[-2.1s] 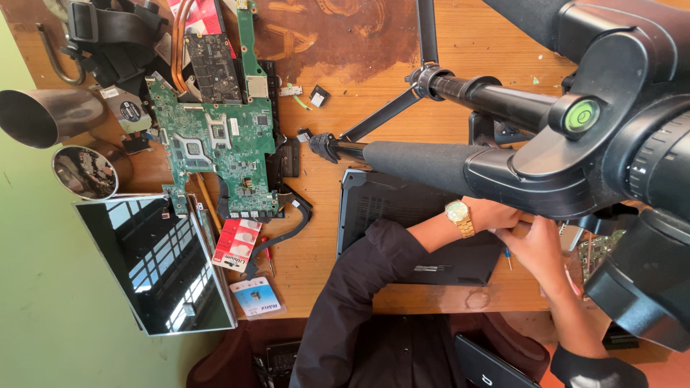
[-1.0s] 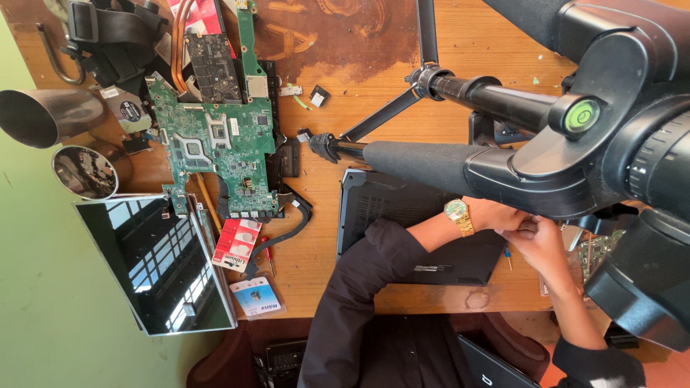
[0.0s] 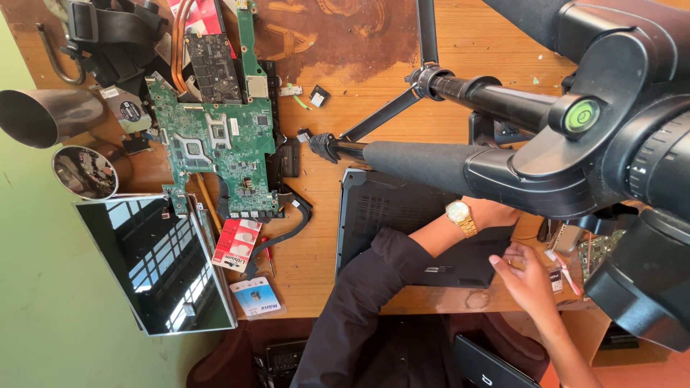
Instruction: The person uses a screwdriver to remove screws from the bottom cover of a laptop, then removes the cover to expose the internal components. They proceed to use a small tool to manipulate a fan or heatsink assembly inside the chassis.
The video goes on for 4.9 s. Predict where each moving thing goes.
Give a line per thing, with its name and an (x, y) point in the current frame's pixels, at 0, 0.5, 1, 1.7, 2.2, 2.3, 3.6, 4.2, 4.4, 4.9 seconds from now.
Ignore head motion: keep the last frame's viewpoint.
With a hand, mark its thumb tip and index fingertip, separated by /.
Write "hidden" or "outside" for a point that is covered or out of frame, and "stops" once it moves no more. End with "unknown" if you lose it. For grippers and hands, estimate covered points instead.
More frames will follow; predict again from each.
left hand: (523, 199)/(527, 197) (525, 201)/(533, 191) (525, 202)/(532, 192) (528, 202)/(539, 193) (324, 221)/(315, 203) (326, 227)/(317, 201) (356, 236)/(340, 224) (351, 249)/(338, 243) (351, 256)/(336, 250) (350, 271)/(334, 266)
right hand: (494, 259)/(509, 243) (488, 271)/(505, 250) (491, 267)/(498, 258) (491, 244)/(500, 238) (355, 209)/(347, 199) (349, 205)/(340, 193) (339, 221)/(341, 208) (335, 240)/(341, 223) (334, 240)/(343, 223) (339, 258)/(341, 233)

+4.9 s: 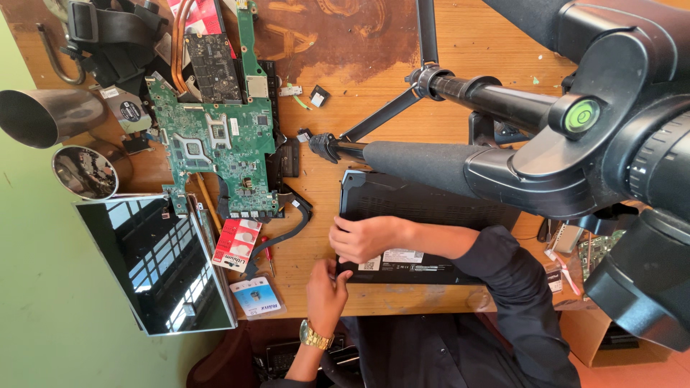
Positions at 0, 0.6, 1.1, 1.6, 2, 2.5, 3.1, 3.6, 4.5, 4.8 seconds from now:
left hand: (350, 271)/(334, 266) (349, 285)/(337, 260) (346, 285)/(333, 256) (348, 279)/(355, 256) (358, 276)/(358, 256) (398, 278)/(400, 256) (365, 264)/(357, 242) (445, 187)/(438, 178) (443, 184)/(425, 187) (443, 185)/(428, 185)
right hand: (339, 258)/(341, 233) (338, 252)/(336, 233) (375, 281)/(365, 261) (373, 287)/(366, 268) (416, 286)/(403, 266) (442, 292)/(432, 275) (464, 284)/(488, 263) (476, 199)/(484, 187) (467, 181)/(479, 174) (470, 179)/(488, 168)

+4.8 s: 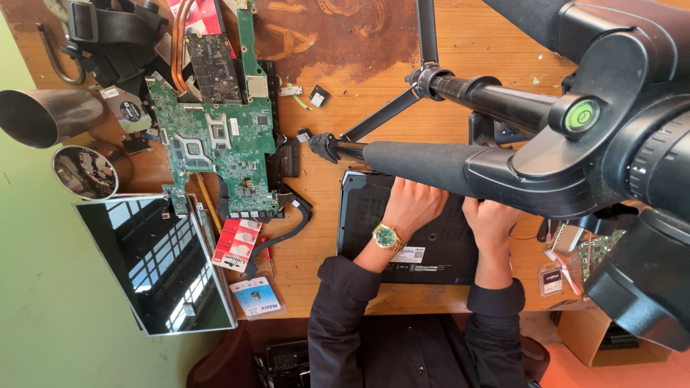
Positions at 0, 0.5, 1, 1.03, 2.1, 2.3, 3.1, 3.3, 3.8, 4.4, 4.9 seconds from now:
left hand: (443, 184)/(429, 185) (444, 183)/(430, 181) (446, 182)/(430, 179) (446, 182)/(429, 180) (431, 176)/(419, 178) (430, 178)/(420, 179) (408, 171)/(400, 172) (406, 169)/(394, 170) (402, 173)/(394, 176) (417, 178)/(412, 171) (438, 184)/(431, 183)
right hand: (471, 178)/(489, 167) (459, 178)/(476, 161) (457, 180)/(476, 160) (456, 180)/(476, 160) (448, 179)/(457, 171) (444, 178)/(453, 169) (427, 182)/(430, 168) (428, 183)/(431, 169) (416, 178)/(417, 162) (450, 181)/(465, 164) (470, 177)/(482, 164)

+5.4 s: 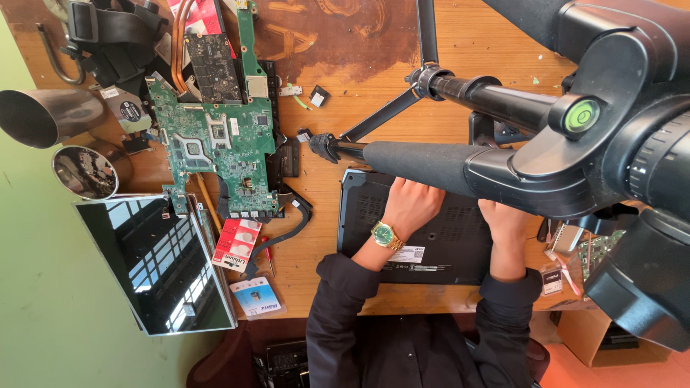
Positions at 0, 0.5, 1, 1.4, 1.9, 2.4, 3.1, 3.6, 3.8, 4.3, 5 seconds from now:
left hand: (440, 184)/(431, 184) (432, 190)/(427, 191) (399, 167)/(390, 176) (399, 170)/(389, 180) (400, 171)/(388, 184) (404, 172)/(390, 184) (339, 190)/(328, 174) (421, 189)/(403, 177) (429, 184)/(416, 173) (429, 185)/(415, 173) (499, 196)/(503, 171)
right hand: (485, 180)/(491, 167) (441, 184)/(446, 174) (433, 190)/(451, 178) (433, 190)/(454, 175) (428, 183)/(443, 172) (428, 188)/(450, 171) (428, 182)/(443, 170) (436, 182)/(445, 171) (440, 176)/(446, 171) (508, 179)/(519, 162) (506, 205)/(522, 194)

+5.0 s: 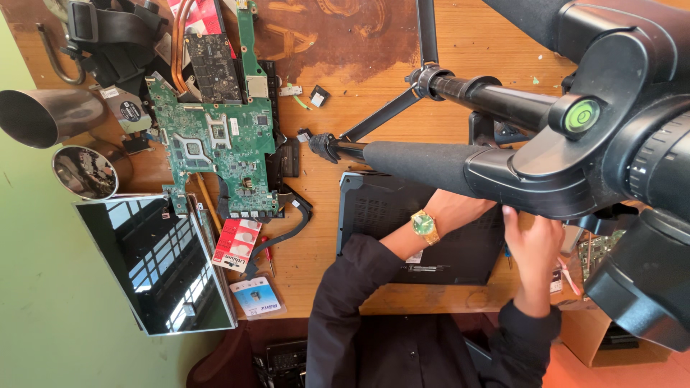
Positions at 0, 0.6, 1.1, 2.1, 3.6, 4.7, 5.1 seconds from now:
black laptop bottom cover: (425, 230) (427, 230) (429, 230) (429, 230) (424, 233) (432, 248) (447, 296)
left hand: (499, 196)/(502, 171) (504, 197)/(502, 179) (512, 201)/(507, 172) (502, 200)/(502, 183) (372, 197)/(352, 180) (350, 181)/(350, 184) (364, 203)/(368, 208)
right hand: (505, 205)/(522, 194) (529, 242)/(534, 212) (573, 233)/(534, 214) (522, 218)/(539, 202) (515, 193)/(521, 184) (529, 248)/(537, 230) (545, 287)/(546, 276)

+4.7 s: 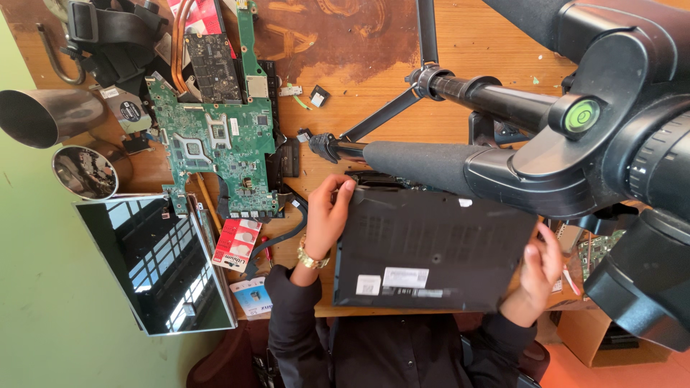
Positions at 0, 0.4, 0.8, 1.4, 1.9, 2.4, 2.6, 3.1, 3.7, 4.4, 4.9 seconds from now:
black laptop bottom cover: (433, 249) (448, 297) (551, 296) (587, 283) (582, 274) (581, 266) stops
small white scrap: hidden hidden (486, 236) (486, 236) (486, 236) (486, 236) (486, 236) (486, 236) (482, 235) (523, 239) hidden
left hand: (351, 182)/(351, 185) (365, 204)/(369, 209) (442, 292)/(442, 282) (395, 245)/(391, 232) (384, 233)/(378, 222) (413, 231)/(406, 217) (442, 234)/(444, 219) (468, 232)/(479, 211) stops
right hand: (529, 249)/(538, 231) (546, 288)/(547, 277) (546, 293)/(551, 282) (543, 266)/(542, 260) (590, 283)/(585, 282) (617, 298)/(608, 299) (520, 266)/(529, 261) (518, 236)/(513, 234) (489, 236)/(491, 231) (526, 233)/(524, 229) (581, 147)/(594, 140)

